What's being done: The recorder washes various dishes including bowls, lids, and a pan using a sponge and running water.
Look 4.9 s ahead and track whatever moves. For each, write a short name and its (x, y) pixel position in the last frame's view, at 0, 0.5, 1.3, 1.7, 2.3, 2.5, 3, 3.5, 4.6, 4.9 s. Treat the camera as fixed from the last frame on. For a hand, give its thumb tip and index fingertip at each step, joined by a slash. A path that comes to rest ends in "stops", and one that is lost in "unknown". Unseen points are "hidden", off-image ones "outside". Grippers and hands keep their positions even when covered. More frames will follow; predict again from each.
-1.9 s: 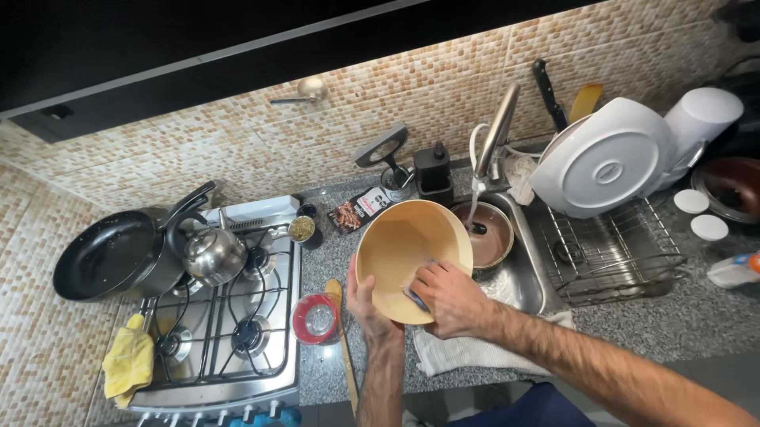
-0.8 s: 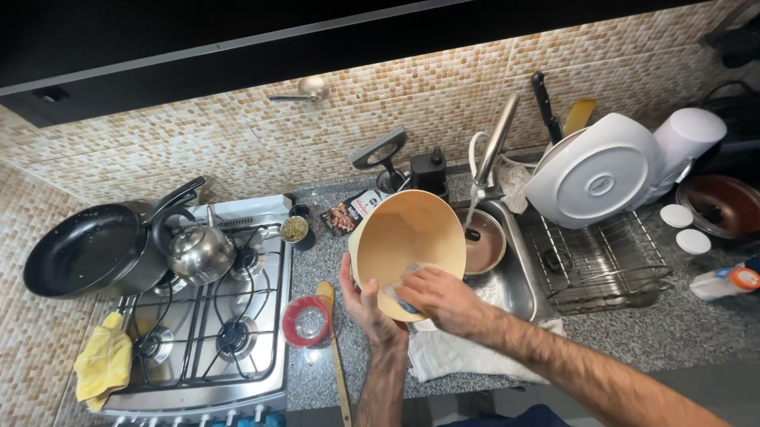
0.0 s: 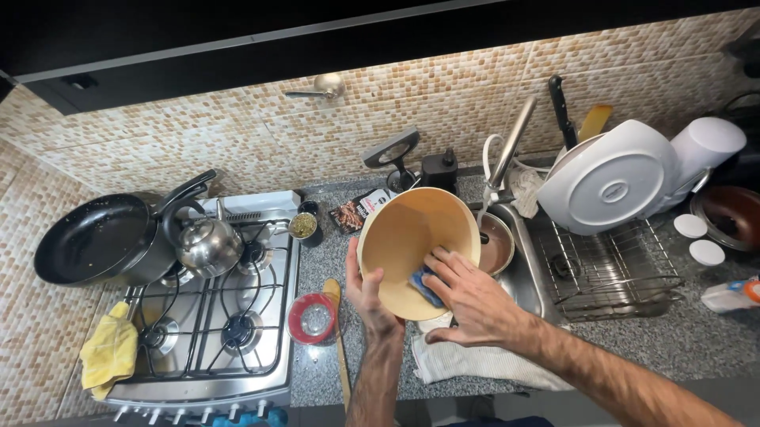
cream faceted plastic bowl: (418, 251) (416, 259) (413, 262) (413, 267) (438, 294) (431, 292) (447, 285) (459, 285) (352, 295) (335, 280)
blue sponge: (426, 286) (458, 239) (483, 219) (454, 242) (454, 238) (461, 257) (480, 257) (492, 246) (411, 294) (396, 309)
left hand: (377, 270)/(356, 238) (393, 286)/(357, 247) (385, 288)/(352, 257) (390, 296)/(355, 260) (410, 308)/(391, 258) (405, 304)/(389, 254) (420, 298)/(397, 244) (441, 293)/(420, 236) (334, 300)/(308, 283) (330, 287)/(290, 271)
right hand: (435, 329)/(430, 279) (449, 254)/(485, 206) (468, 224)/(500, 202) (460, 247)/(466, 236) (442, 246)/(448, 211) (450, 258)/(457, 241) (469, 250)/(479, 241) (480, 252)/(489, 240) (402, 293)/(410, 279) (394, 298)/(403, 285)

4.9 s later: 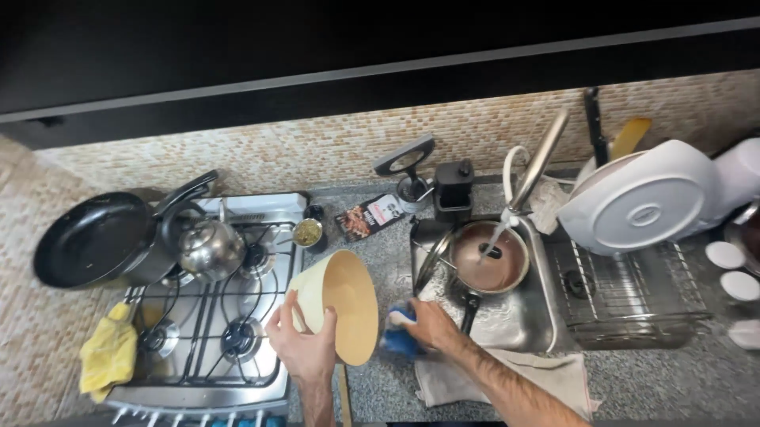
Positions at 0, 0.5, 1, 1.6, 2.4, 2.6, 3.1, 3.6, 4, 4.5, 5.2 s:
cream faceted plastic bowl: (337, 305) (467, 283) (495, 271) (502, 263) (506, 274) (490, 271) (481, 278) (486, 279) stops
left hand: (331, 313)/(290, 293) (441, 279)/(414, 265) (457, 275)/(456, 262) (455, 235)/(458, 233) (458, 277)/(450, 279) (456, 270)/(440, 261) (438, 280)/(436, 271) (445, 281)/(442, 268) (444, 283)/(441, 269) (459, 276)/(454, 265) (466, 274)/(446, 254)
right hand: (399, 317)/(409, 302) (480, 234)/(473, 244) (498, 238)/(492, 240) (543, 279)/(533, 274) (543, 288)/(532, 285) (528, 289)/(519, 284) (518, 294)/(511, 287) (523, 298)/(518, 290) (526, 293)/(522, 282) (529, 299)/(521, 290) (529, 283)/(518, 272)

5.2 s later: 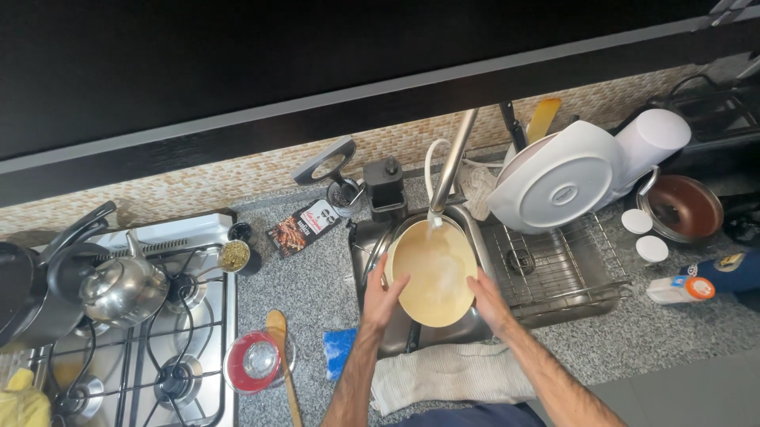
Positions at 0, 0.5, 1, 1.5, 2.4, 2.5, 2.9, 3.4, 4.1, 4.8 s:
cream faceted plastic bowl: (432, 273) (427, 288) (430, 284) (425, 259) (427, 252) (428, 253) (427, 249) (432, 255) (438, 265) (438, 286)
left hand: (404, 276)/(386, 255) (410, 248)/(390, 253) (400, 234)/(383, 269) (398, 257)/(390, 248) (405, 265)/(392, 250) (406, 266)/(393, 252) (406, 272)/(394, 256) (415, 268)/(410, 254) (420, 293)/(404, 266) (395, 278)/(392, 260)
right hand: (469, 273)/(460, 262) (446, 305)/(421, 330) (477, 291)/(445, 309) (464, 257)/(449, 281) (452, 261)/(458, 278) (453, 260)/(457, 277) (452, 264)/(454, 265) (466, 261)/(452, 271) (471, 263)/(478, 290) (473, 280)/(489, 273)

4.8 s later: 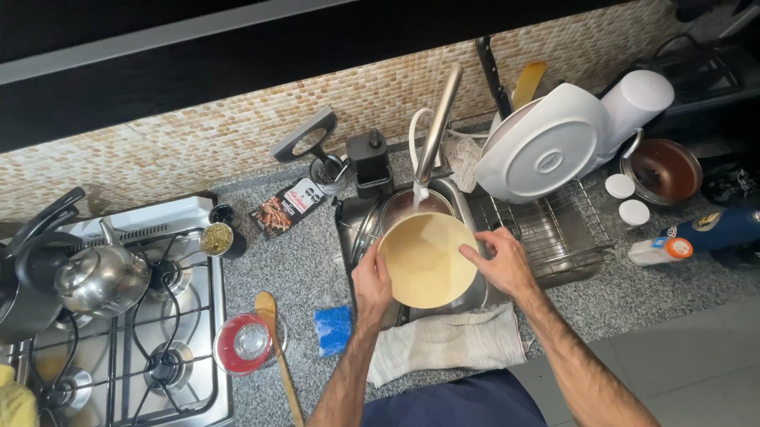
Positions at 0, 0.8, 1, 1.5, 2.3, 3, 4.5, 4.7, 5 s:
cream faceted plastic bowl: (427, 260) (437, 247) (422, 254) (421, 253) (423, 252) (434, 260) (562, 202) stops
left hand: (384, 253)/(380, 236) (399, 271)/(396, 261) (383, 269)/(376, 260) (384, 270)/(378, 259) (386, 269)/(377, 254) (407, 268)/(395, 258) (460, 288)/(451, 280) (400, 309)/(390, 302) (342, 321)/(334, 309)
right hand: (462, 252)/(478, 244) (475, 258)/(470, 253) (461, 267)/(457, 256) (460, 269)/(457, 255) (463, 265)/(460, 252) (457, 278)/(486, 235) (548, 240)/(578, 211) (469, 279)/(478, 250) (412, 316)/(416, 293)

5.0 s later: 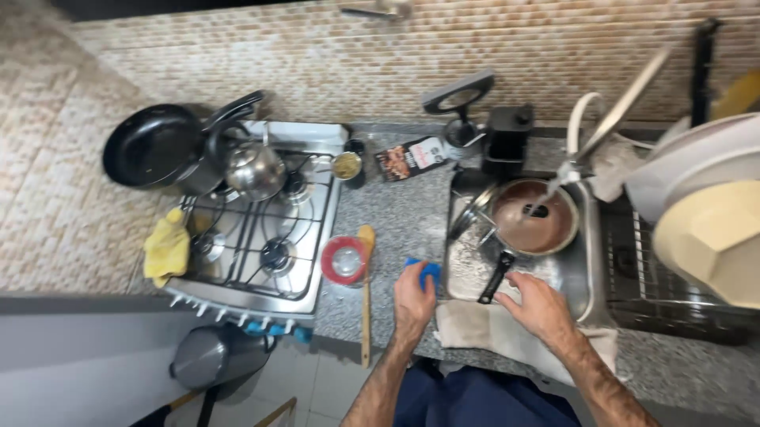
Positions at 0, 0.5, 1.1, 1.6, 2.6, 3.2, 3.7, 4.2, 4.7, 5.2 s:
blue sponge: (424, 274) (407, 282) (407, 289) (407, 289) (407, 289) (407, 289) (433, 275) (536, 245) (521, 243) (554, 232)
small red-rimmed clear lid: (344, 260) (337, 260) (469, 242) (527, 230) (525, 220) (535, 210) (530, 216) (502, 226) (501, 246) (495, 227)
left hand: (427, 277)/(423, 263) (323, 258)/(307, 260) (445, 238)/(443, 245) (507, 230)/(514, 222) (492, 201)/(524, 201) (506, 188)/(538, 193) (506, 186)/(539, 199) (497, 205)/(501, 206) (517, 261)/(512, 235) (495, 229)/(492, 205)
right hand: (497, 297)/(506, 278) (405, 309)/(398, 258) (494, 247)/(488, 233) (547, 238)/(540, 235) (545, 236)/(535, 241) (435, 304)/(426, 272) (436, 305)/(430, 281) (552, 241)/(529, 239) (513, 245)/(519, 235) (544, 238)/(582, 213)

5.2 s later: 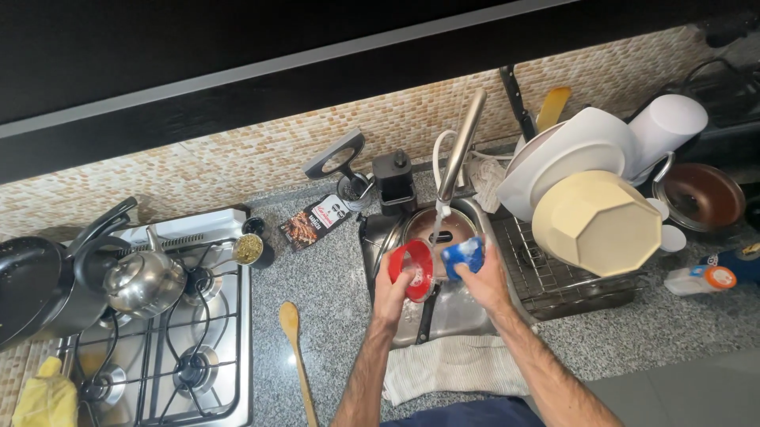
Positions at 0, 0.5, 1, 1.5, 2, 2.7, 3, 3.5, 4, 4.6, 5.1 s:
blue sponge: (463, 257) (438, 274) (456, 267) (463, 260) (468, 277) (444, 264) (433, 279) (434, 277) (420, 278) (402, 312) (336, 334)
small red-rimmed clear lid: (411, 269) (416, 273) (442, 265) (443, 262) (448, 273) (448, 297) (433, 286) (441, 286) (430, 278) (394, 302) (375, 289)
left hand: (411, 272)/(403, 248) (421, 277)/(412, 254) (440, 283)/(435, 247) (428, 278)/(422, 254) (433, 270)/(434, 258) (432, 262)/(441, 263) (403, 264)/(435, 269) (411, 268)/(429, 271) (398, 257)/(416, 273) (359, 293)/(382, 294) (341, 287)/(359, 285)
right hand: (458, 265)/(481, 232) (436, 275)/(451, 251) (443, 269)/(450, 259) (455, 258)/(458, 247) (462, 270)/(465, 261) (442, 276)/(441, 251) (442, 294)/(436, 263) (441, 297)/(433, 284) (432, 313)/(422, 297) (419, 323)/(393, 308) (422, 273)/(412, 276)

